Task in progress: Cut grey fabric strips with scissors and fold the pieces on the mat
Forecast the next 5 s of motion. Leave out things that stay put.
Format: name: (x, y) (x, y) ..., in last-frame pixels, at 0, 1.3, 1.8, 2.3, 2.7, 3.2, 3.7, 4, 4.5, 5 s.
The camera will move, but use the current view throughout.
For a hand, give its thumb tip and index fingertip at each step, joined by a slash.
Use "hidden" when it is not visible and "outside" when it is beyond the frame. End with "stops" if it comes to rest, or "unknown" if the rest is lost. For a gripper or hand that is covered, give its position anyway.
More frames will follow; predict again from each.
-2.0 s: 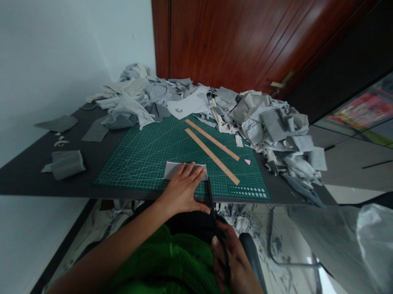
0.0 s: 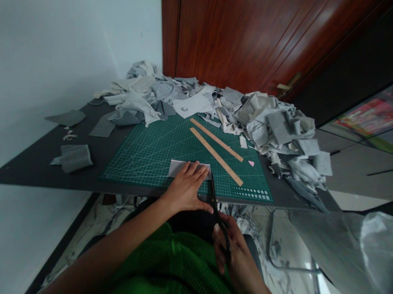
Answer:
black scissors: (216, 209) (216, 206) (216, 202) (215, 201) (215, 202) (215, 203) (215, 203) (215, 204) (217, 205) (259, 234)
left hand: (215, 211)/(209, 171) (214, 210)/(209, 170) (215, 208)/(209, 170) (214, 208)/(209, 169) (215, 207)/(209, 169) (215, 208)/(209, 169) (215, 208)/(208, 169) (214, 208)/(209, 170) (214, 214)/(208, 171) (212, 203)/(205, 177)
right hand: (217, 224)/(216, 218) (221, 222)/(217, 219) (218, 215)/(217, 211) (215, 216)/(215, 210) (215, 217)/(215, 210) (215, 218)/(215, 210) (215, 218)/(214, 210) (215, 218)/(215, 210) (223, 219)/(217, 215) (256, 255)/(255, 239)

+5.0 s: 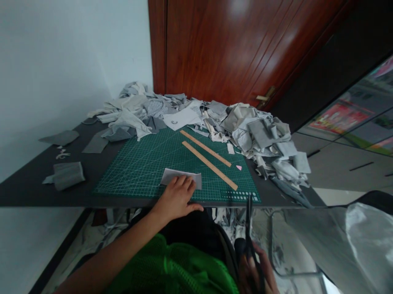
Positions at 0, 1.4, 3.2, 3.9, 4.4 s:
black scissors: (249, 234) (217, 227) hidden (212, 227) (214, 223)
folded light grey fabric strip: (182, 177) (192, 175) stops
left hand: (204, 209)/(196, 185) (194, 200)/(201, 196) (196, 200)/(199, 196) (196, 200)/(200, 191) (196, 201)/(200, 193)
right hand: (245, 255)/(246, 241) (225, 251)/(220, 242) unknown

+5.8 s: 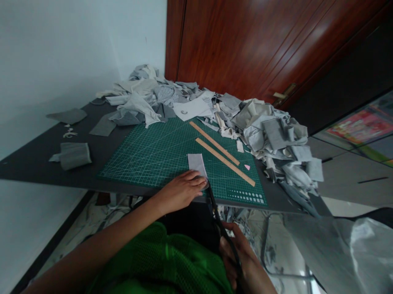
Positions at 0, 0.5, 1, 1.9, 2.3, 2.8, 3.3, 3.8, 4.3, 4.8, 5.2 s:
black scissors: (216, 216) (215, 216) (215, 216) (215, 217) (215, 217) (216, 211) (214, 206) stops
left hand: (201, 194)/(208, 187) (202, 194)/(207, 187) (201, 194)/(207, 188) (199, 185)/(200, 171) stops

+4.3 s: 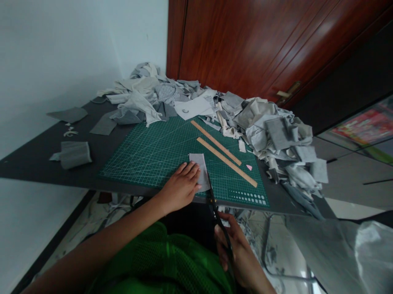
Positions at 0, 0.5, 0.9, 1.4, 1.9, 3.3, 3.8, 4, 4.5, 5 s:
black scissors: (214, 207) (214, 209) (214, 209) (215, 210) (217, 215) (213, 207) stops
folded light grey fabric strip: (200, 171) (200, 171) (200, 171) (200, 172) (201, 178) stops
right hand: (217, 224)/(216, 216) (217, 225)/(216, 217) (216, 226)/(216, 217) (217, 226)/(215, 218) (224, 235)/(219, 227) (215, 225)/(214, 217) stops

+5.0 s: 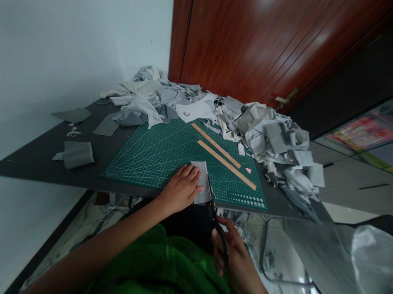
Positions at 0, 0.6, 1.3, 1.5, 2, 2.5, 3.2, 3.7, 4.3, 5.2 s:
black scissors: (213, 210) (214, 205) (214, 204) (214, 203) (214, 204) (214, 204) (214, 204) stops
right hand: (215, 228)/(214, 221) (216, 219)/(216, 215) (213, 217)/(214, 210) (213, 217)/(214, 210) (214, 217)/(215, 211) (215, 217)/(215, 212) (214, 218)/(214, 211) (217, 214)/(217, 211) (212, 211)/(213, 207) (211, 211)/(213, 208)

